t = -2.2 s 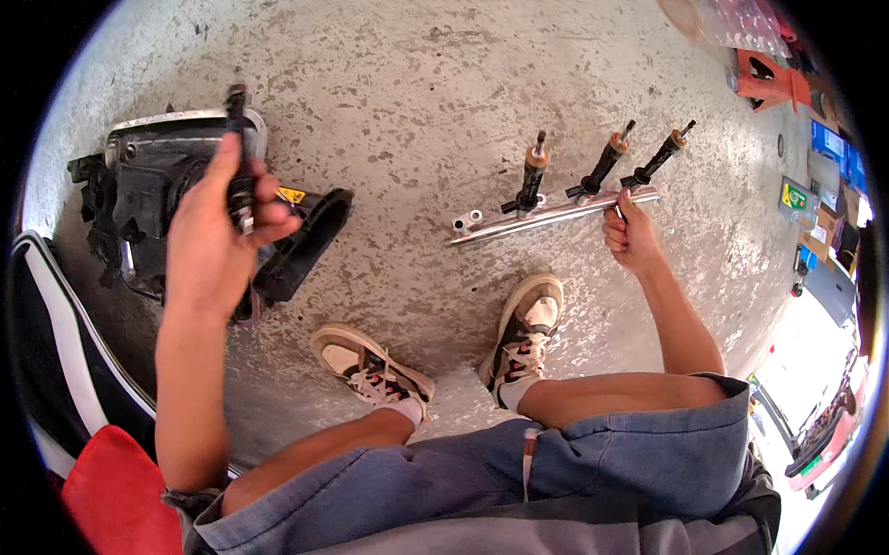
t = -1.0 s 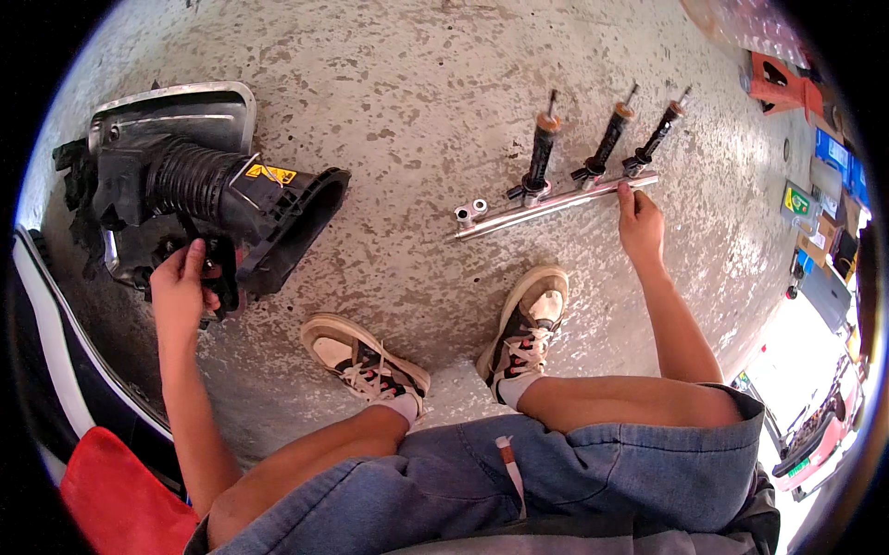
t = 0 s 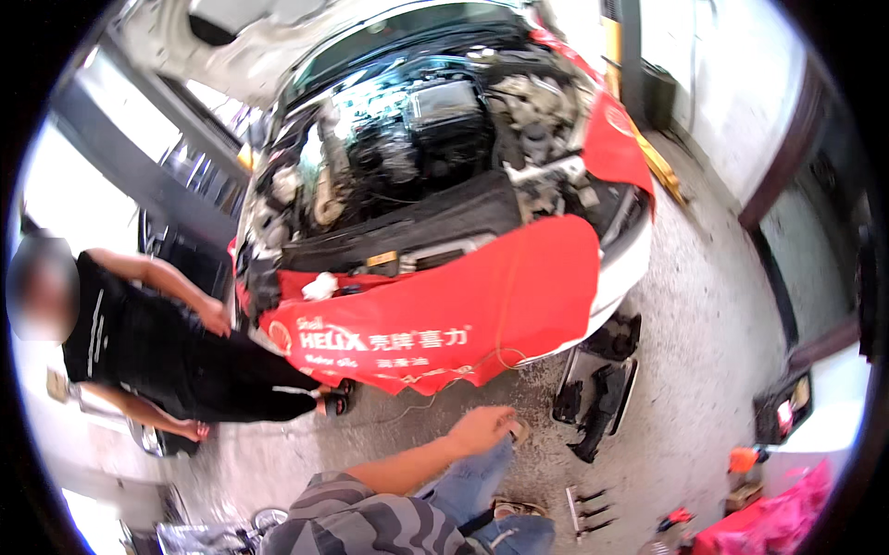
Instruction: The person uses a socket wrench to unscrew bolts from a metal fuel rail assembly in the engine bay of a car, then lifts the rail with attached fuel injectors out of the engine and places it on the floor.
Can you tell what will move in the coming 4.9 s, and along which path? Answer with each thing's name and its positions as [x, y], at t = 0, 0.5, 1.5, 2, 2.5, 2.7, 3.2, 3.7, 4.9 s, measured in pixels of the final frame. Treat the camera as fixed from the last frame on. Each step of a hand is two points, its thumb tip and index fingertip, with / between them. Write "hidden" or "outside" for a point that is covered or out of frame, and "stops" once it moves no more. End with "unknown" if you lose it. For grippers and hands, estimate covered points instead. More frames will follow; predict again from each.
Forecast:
work lamp with long wooden handle: [331, 146] [331, 146] [292, 97] [324, 83] [437, 105] [433, 140] [277, 66] [268, 158] [245, 171]
small dark-handled screwdriver: [353, 290] [353, 290] [350, 283] [334, 281] [483, 365] [597, 510] outside [604, 463] [402, 146]
left hand: [509, 420]/[508, 410] [311, 197]/[310, 202] [295, 166]/[285, 168] [277, 183]/[265, 179] [349, 222]/[337, 210] [369, 252]/[352, 245] [265, 179]/[254, 183] [269, 230]/[259, 235] [260, 253]/[257, 257]
right hand: [615, 551]/outside [578, 319]/[581, 311] [350, 303]/[353, 303] [349, 296]/[352, 292] [500, 389]/[497, 383] [588, 520]/[584, 523] outside [594, 458]/[585, 476] [387, 144]/[382, 148]

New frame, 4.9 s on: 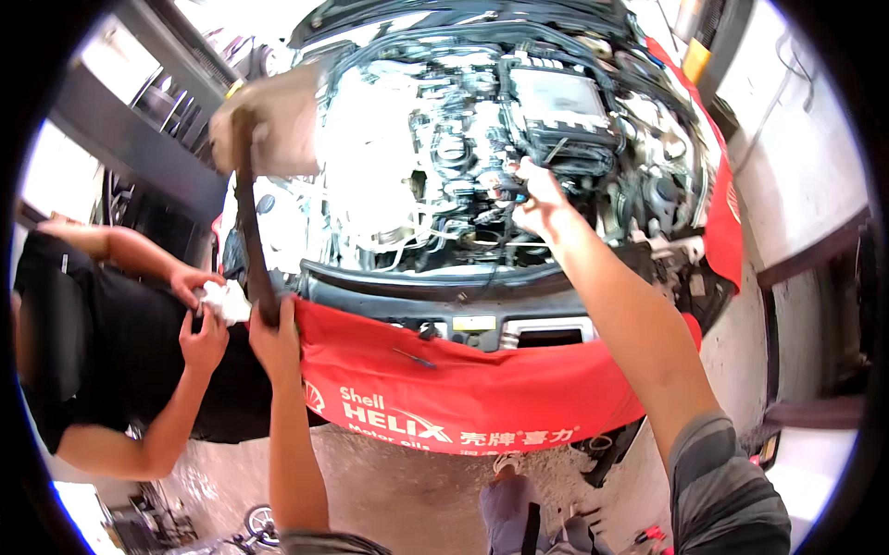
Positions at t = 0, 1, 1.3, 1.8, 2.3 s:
work lamp with long wooden handle: [254, 146] [666, 456] [623, 383] [591, 357] [560, 366]
small dark-handled screwdriver: [539, 168] outside [573, 524] [568, 510] [574, 521]
left hand: [285, 300]/[277, 300] [614, 468]/[609, 460] [585, 413]/[581, 401] [532, 389]/[532, 378] [514, 398]/[507, 392]
right hand: [517, 158]/[509, 162] outside [572, 526]/[574, 523] [567, 509]/[565, 514] [572, 519]/[569, 523]

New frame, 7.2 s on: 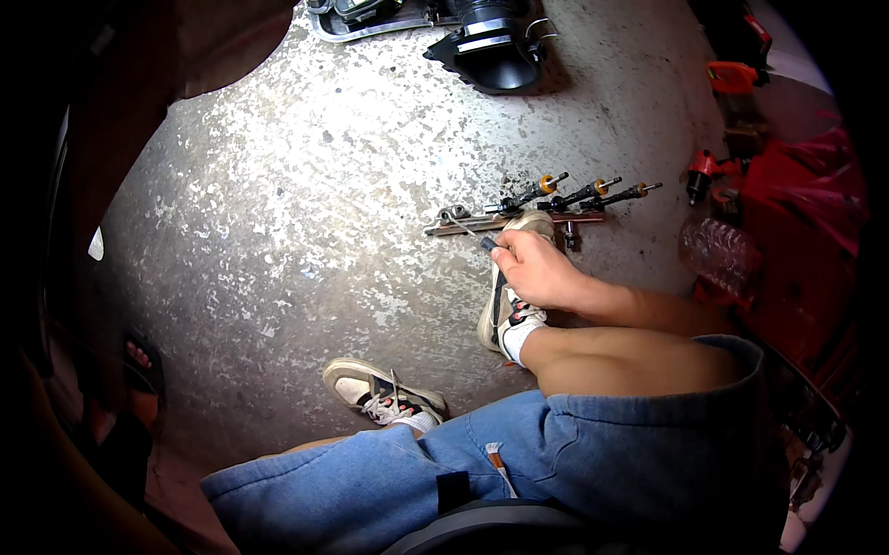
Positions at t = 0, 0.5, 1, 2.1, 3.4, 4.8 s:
small dark-handled screwdriver: [485, 241] [484, 246] [489, 248] [515, 226] [526, 249] [507, 202]
right hand: [495, 250]/[501, 259] [495, 258]/[501, 253] [490, 255]/[495, 257] [514, 230]/[518, 233] [545, 269]/[539, 258] [510, 255]/[506, 238]

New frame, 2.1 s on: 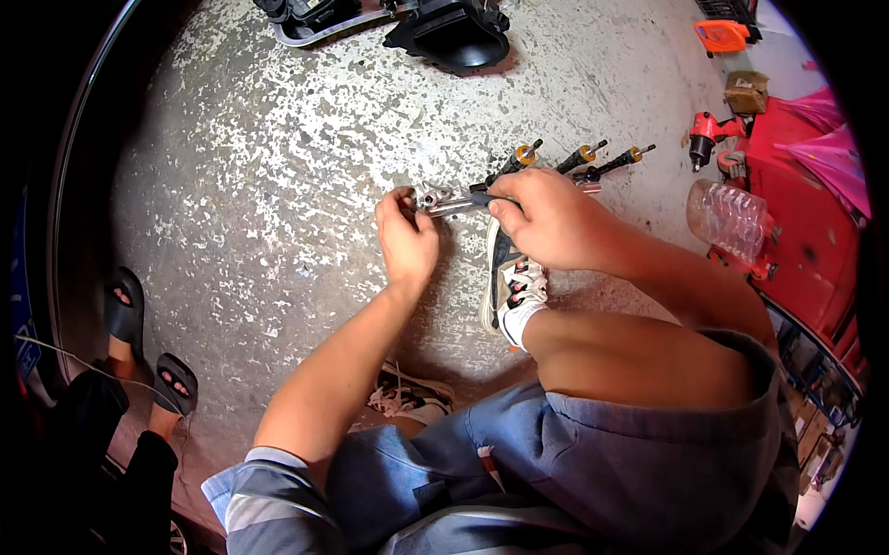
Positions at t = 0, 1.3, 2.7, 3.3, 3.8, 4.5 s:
small dark-handled screwdriver: [476, 200] [508, 225] [483, 178] [481, 193] [482, 208] [472, 212]
small black O-ring: hidden hidden hidden [385, 175] [360, 164] [319, 206]
left hand: [416, 212]/[405, 191] [390, 179]/[403, 177] [368, 192]/[379, 184] [375, 177]/[394, 160] [334, 177]/[364, 148] [286, 207]/[334, 181]
right hand: [497, 207]/[504, 211] [540, 247]/[534, 236] [501, 235]/[496, 218] [507, 239]/[500, 223] [504, 233]/[498, 221] [501, 225]/[494, 212]

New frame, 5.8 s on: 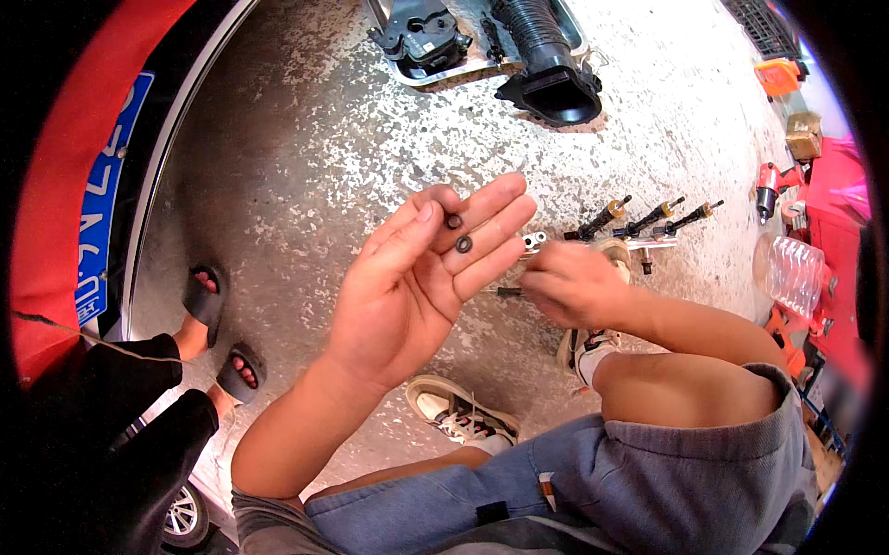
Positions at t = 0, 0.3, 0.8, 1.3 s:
small black O-ring: [464, 244] [482, 234] [537, 199] [546, 254]
left hand: [422, 196]/[466, 195] [431, 198]/[459, 174] [470, 207]/[503, 182] [525, 267]/[521, 229]
right hand: [542, 290]/[532, 279] [515, 232]/[501, 213] [556, 190]/[528, 198] [567, 267]/[548, 236]

